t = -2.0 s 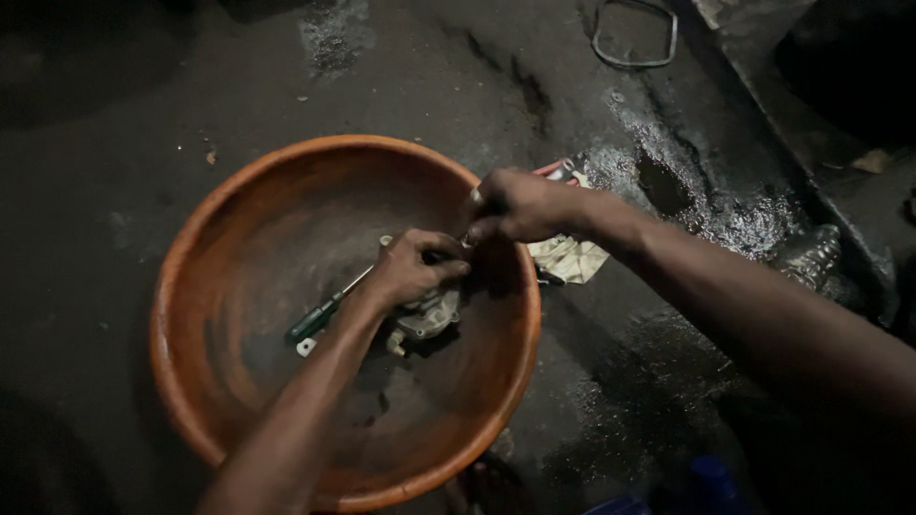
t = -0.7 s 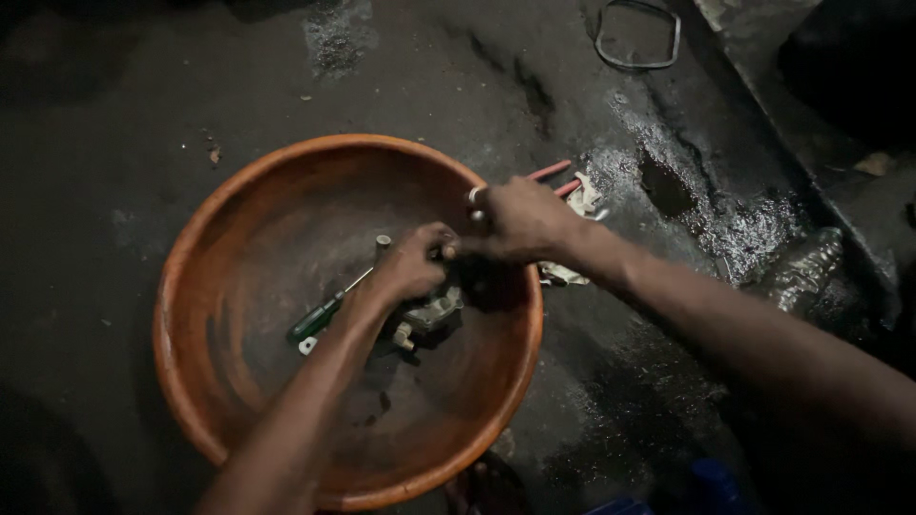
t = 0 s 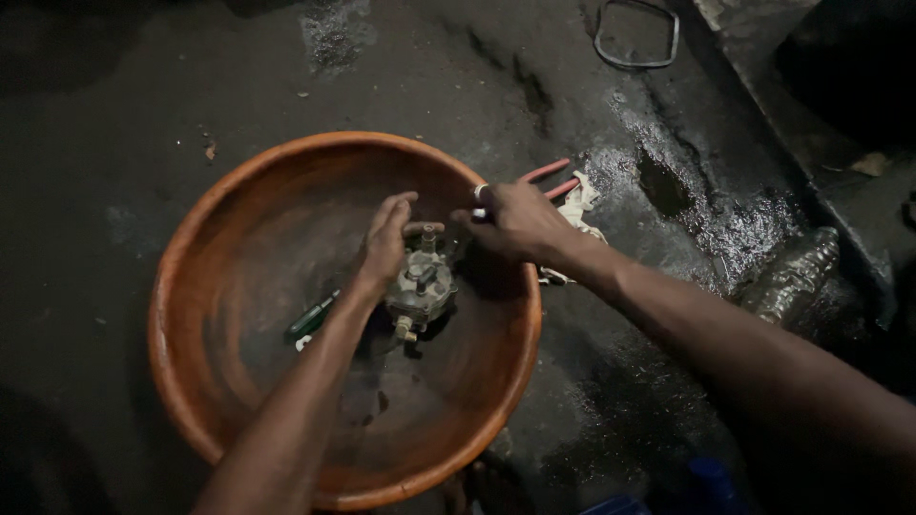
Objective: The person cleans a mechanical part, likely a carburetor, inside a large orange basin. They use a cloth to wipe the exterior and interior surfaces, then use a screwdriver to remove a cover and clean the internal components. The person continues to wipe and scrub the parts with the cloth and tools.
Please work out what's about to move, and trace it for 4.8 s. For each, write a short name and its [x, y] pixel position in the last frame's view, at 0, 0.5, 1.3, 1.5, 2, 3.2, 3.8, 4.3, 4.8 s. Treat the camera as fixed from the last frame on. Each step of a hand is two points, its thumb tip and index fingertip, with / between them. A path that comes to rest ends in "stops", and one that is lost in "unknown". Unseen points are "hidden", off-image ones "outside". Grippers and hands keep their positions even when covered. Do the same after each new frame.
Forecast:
silver wrench: hidden hidden [518, 251] hidden hidden [512, 247] [535, 188] [502, 232] [527, 215]
left hand: [401, 202]/[419, 194] [400, 196]/[434, 205] [439, 238]/[441, 236] [442, 241]/[446, 229] [444, 248]/[445, 237] [443, 244]/[443, 241] [451, 239]/[447, 225] [450, 245]/[450, 232] [452, 249]/[446, 228]
right hand: [458, 219]/[471, 210] [460, 223]/[438, 209] [446, 225]/[449, 208] [450, 224]/[446, 221] [451, 227]/[440, 205] [456, 226]/[446, 209] [452, 223]/[465, 204] [458, 223]/[437, 199] [464, 222]/[469, 207]

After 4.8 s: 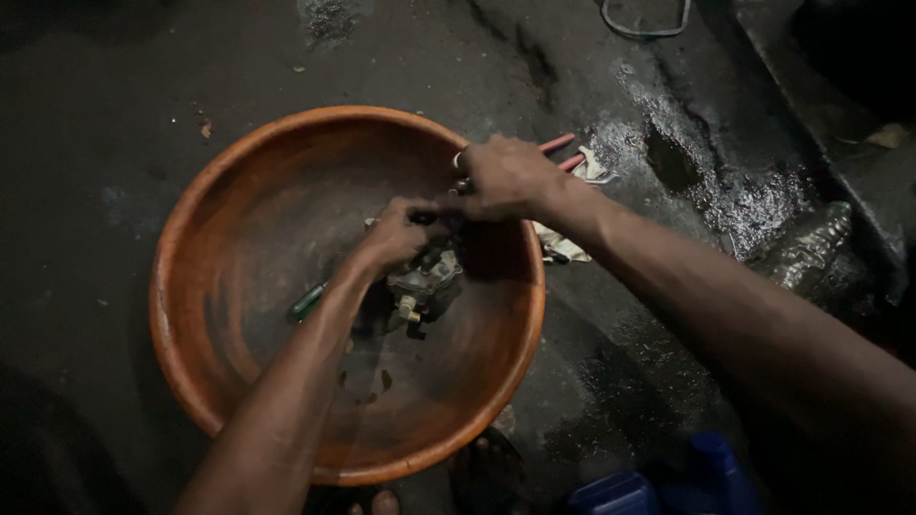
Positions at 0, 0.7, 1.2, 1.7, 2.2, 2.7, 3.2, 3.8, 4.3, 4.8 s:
silver wrench: [530, 195] [540, 167] [533, 165] [533, 169] [472, 190] [468, 202] [481, 207] [491, 206] [489, 224] [508, 215]
left hand: [453, 230]/[447, 210] [461, 250]/[439, 239] [456, 251]/[455, 231] [436, 215]/[434, 181] [380, 214]/[394, 210] [411, 225]/[414, 216] [416, 219]/[417, 214] [410, 228]/[414, 224] [413, 228]/[413, 222] [396, 220]/[396, 234]
right hand: [464, 202]/[470, 187] [528, 161]/[525, 165] [519, 161]/[517, 164] [517, 164]/[514, 168] [417, 186]/[445, 184] [418, 195]/[446, 186] [432, 159]/[454, 165] [412, 193]/[418, 189] [408, 216]/[435, 195] [397, 185]/[432, 203]

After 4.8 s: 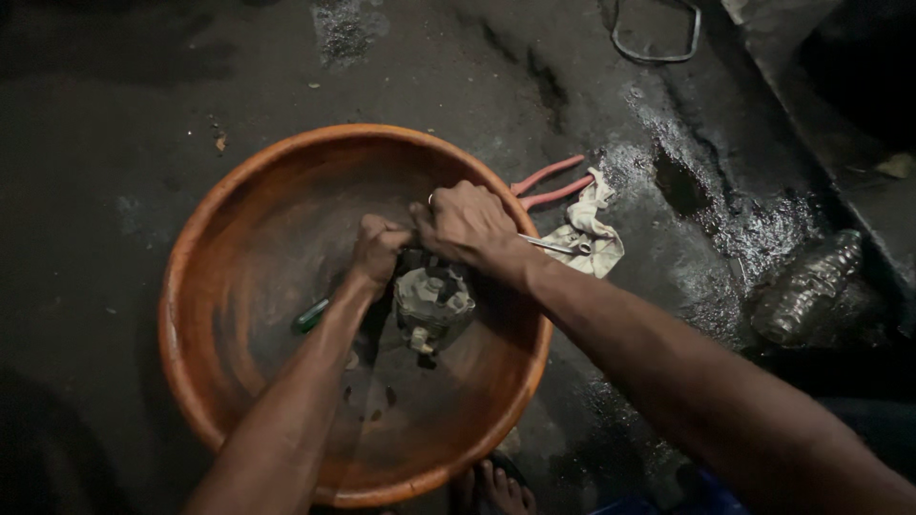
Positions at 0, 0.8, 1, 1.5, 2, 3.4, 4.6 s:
grey metal carburetor: [434, 299] [434, 316] [435, 316] [436, 318] [435, 319] [434, 310] [429, 306]
left hand: [409, 239]/[408, 252] [432, 259]/[438, 251] [437, 262]/[437, 254] [432, 264]/[434, 254] [428, 266]/[439, 254] [437, 260]/[441, 247] [428, 257]/[427, 244]
right hand: [414, 207]/[446, 225] [437, 229]/[467, 226] [436, 228]/[466, 224] [443, 242]/[458, 240] [441, 251]/[441, 242] [441, 235]/[447, 223] [426, 231]/[453, 212]

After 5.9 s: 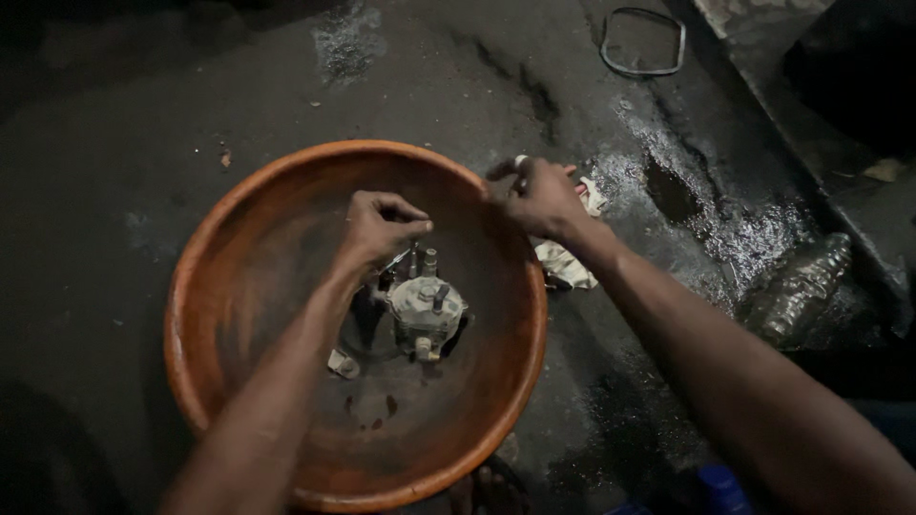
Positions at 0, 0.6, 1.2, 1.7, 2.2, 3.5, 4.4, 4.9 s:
silver wrench: [541, 215] [541, 250] hidden hidden hidden hidden hidden hidden
left hand: [428, 226]/[425, 218] [400, 232]/[397, 223] [410, 237]/[397, 232] [414, 229]/[400, 229] [418, 228]/[388, 230] [417, 228]/[393, 228] [404, 253]/[406, 238] [413, 263]/[394, 233]
right hand: [488, 200]/[495, 187] [454, 258]/[444, 238] [453, 319]/[448, 284] [461, 302]/[463, 280] [464, 290]/[451, 270] [457, 311]/[446, 277] [456, 300]/[454, 277] [452, 303]/[457, 269]

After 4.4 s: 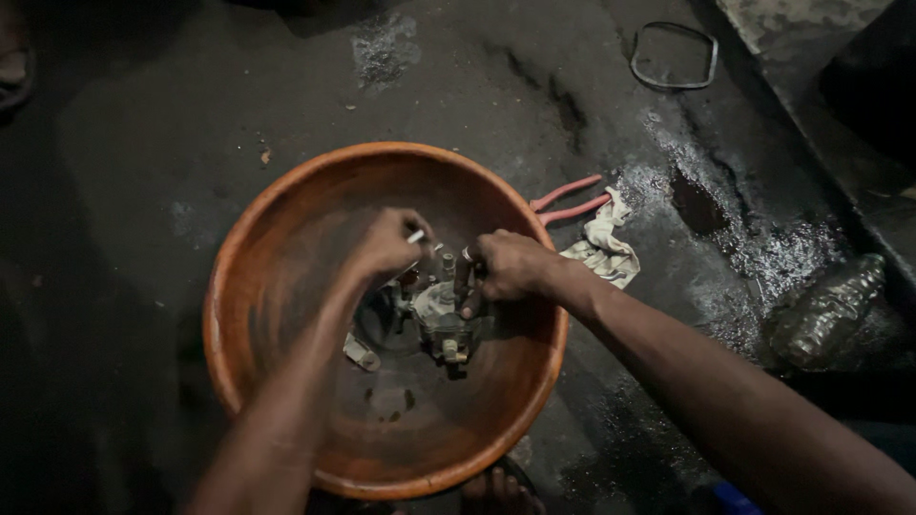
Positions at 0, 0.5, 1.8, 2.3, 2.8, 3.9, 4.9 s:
grey metal carburetor: [442, 310] [441, 312] [438, 322] [432, 311] [456, 301] [465, 306] [472, 303]
silver wrench: hidden hidden [581, 261] [557, 257] [596, 274] [618, 272] [616, 232]
left hand: [427, 256]/[428, 242] [435, 266]/[417, 236] [468, 233]/[468, 224] [450, 224]/[453, 215] [458, 230]/[462, 222] [496, 238]/[501, 236] [492, 245]/[495, 237]
right hand: [477, 303]/[475, 282] [472, 306]/[478, 273] [502, 328]/[501, 292] [498, 310]/[478, 303] [511, 297]/[518, 278] [537, 233]/[535, 228] [518, 224]/[519, 216]

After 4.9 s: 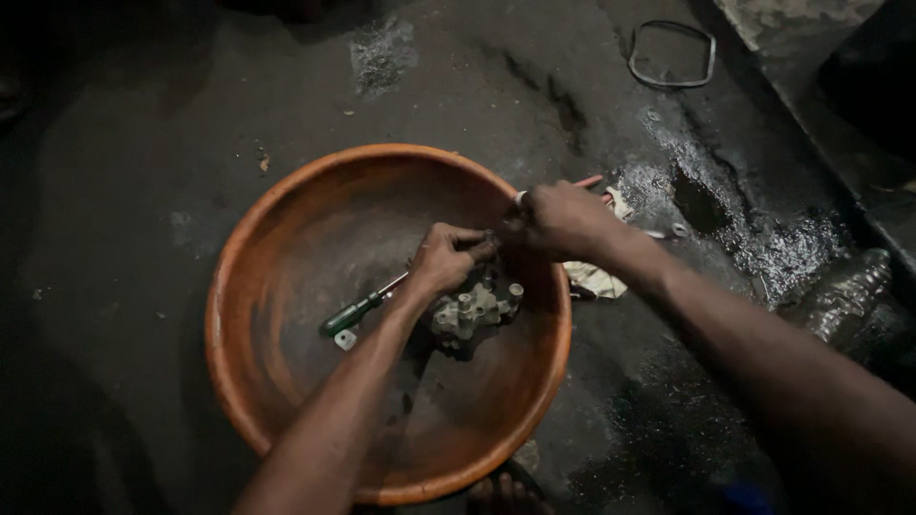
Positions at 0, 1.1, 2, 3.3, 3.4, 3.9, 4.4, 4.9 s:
grey metal carburetor: [469, 308] [466, 321] stops
silver wrench: [613, 233] [570, 227] [552, 239] [534, 235] [543, 265] [538, 264] stops
left hand: [489, 249]/[491, 240] [481, 272]/[492, 250] [483, 274]/[492, 260] [491, 278]/[490, 272] [487, 281]/[490, 271] [492, 287]/[495, 274] [494, 281]/[498, 261] [490, 286]/[499, 221]
right hand: [514, 227]/[515, 219] [492, 256]/[495, 226] [487, 253]/[510, 251] [512, 264]/[495, 251] [510, 262]/[496, 243] [508, 265]/[502, 247] [500, 263]/[508, 247] [494, 256]/[490, 244]

